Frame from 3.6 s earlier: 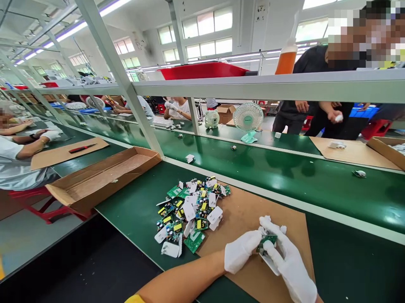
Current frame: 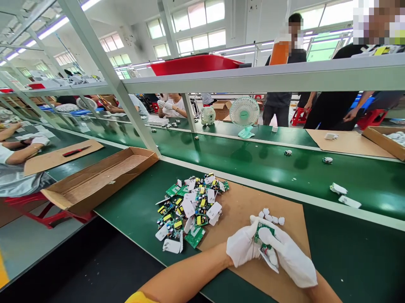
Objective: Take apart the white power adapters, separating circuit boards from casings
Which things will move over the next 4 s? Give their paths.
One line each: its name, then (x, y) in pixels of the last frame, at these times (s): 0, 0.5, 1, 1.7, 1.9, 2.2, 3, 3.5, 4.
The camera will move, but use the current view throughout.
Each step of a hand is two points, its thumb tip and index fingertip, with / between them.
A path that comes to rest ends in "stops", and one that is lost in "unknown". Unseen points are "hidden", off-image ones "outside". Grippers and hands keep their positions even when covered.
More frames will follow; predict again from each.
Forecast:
left hand: (257, 218)/(276, 234) (258, 220)/(274, 226) (260, 218)/(279, 223) (259, 218)/(276, 223) (261, 220)/(277, 223) (262, 219)/(278, 224) (261, 219)/(281, 228) (266, 225)/(279, 232) (260, 217)/(279, 227)
right hand: (262, 229)/(254, 216) (259, 236)/(252, 216) (265, 226)/(258, 214) (260, 229)/(257, 218) (258, 235)/(255, 221) (267, 219)/(260, 215) (264, 226)/(255, 217) (255, 235)/(254, 216) (271, 223)/(258, 218)

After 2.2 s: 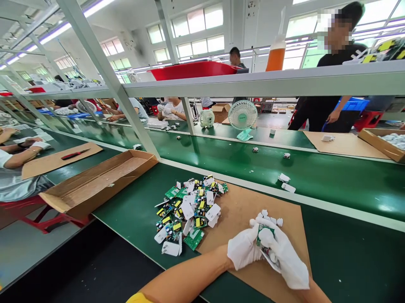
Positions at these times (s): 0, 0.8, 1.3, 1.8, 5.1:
left hand: (260, 220)/(277, 225) (259, 220)/(279, 229) (264, 226)/(277, 233) (259, 218)/(277, 228) unknown
right hand: (265, 220)/(259, 216) (262, 227)/(254, 218) (254, 236)/(252, 218) (270, 224)/(256, 219) unknown

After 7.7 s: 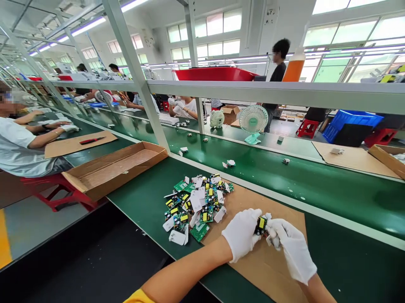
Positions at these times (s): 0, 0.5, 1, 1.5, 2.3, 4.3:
circuit board with yellow transformers and attached white cover: (261, 226) (261, 232) (259, 232) (259, 234) (262, 240) (260, 233)
left hand: (260, 237)/(262, 220) (262, 243)/(267, 223) (264, 241)/(263, 226) (266, 243)/(265, 225) (274, 266)/(273, 229) (268, 249)/(270, 225)
right hand: (272, 220)/(269, 229) (269, 230)/(267, 220) (267, 233)/(264, 228) (268, 233)/(263, 226) (265, 236)/(256, 234) unknown

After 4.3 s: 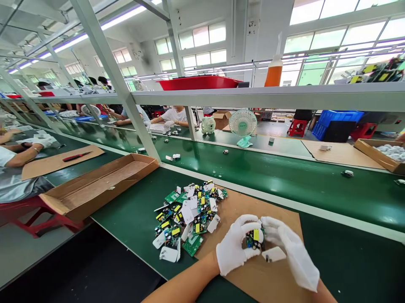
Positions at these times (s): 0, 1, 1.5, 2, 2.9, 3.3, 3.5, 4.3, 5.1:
circuit board with yellow transformers and attached white cover: (254, 239) (255, 233) (256, 234) (257, 240) (260, 240) (261, 240) (259, 239) (264, 239) (256, 241)
left hand: (263, 256)/(264, 230) (261, 254)/(255, 224) (264, 255)/(255, 221) (264, 258)/(258, 227) (260, 254)/(252, 210) (264, 241)/(265, 225) (267, 243)/(266, 230) (264, 247)/(268, 238) (265, 240)/(265, 231)

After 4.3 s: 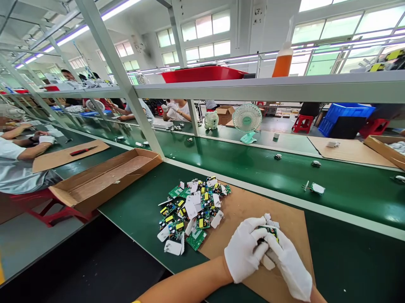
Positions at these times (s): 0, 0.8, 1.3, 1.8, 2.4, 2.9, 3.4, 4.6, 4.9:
circuit board with yellow transformers and attached white cover: (268, 236) (260, 238) (259, 239) (262, 236) (266, 234) (270, 237) (255, 223) (262, 235) (262, 236)
left hand: (269, 244)/(273, 235) (270, 237)/(270, 228) (270, 243)/(270, 230) (269, 235)/(270, 226) (269, 245)/(270, 231) (273, 253)/(268, 225) (265, 236)/(259, 215) (265, 229)/(277, 229) (263, 229)/(277, 234)
right hand: (266, 233)/(261, 223) (266, 233)/(261, 223) (263, 234)/(258, 225) (261, 232)/(257, 224) (276, 226)/(264, 219) (271, 229)/(265, 221) (288, 226)/(288, 208) (267, 235)/(260, 224) (268, 236)/(261, 227)

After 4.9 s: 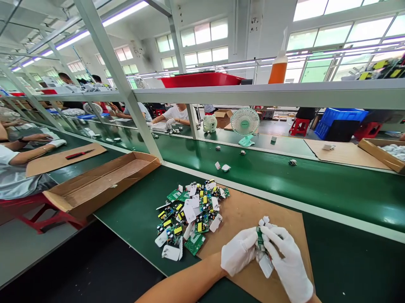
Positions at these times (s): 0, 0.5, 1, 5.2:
left hand: (262, 232)/(276, 236) (257, 229)/(274, 236) (262, 238)/(270, 249) (263, 233)/(276, 239)
right hand: (267, 239)/(260, 230) (265, 243)/(257, 234) (260, 240)/(256, 221) (262, 242)/(257, 230)

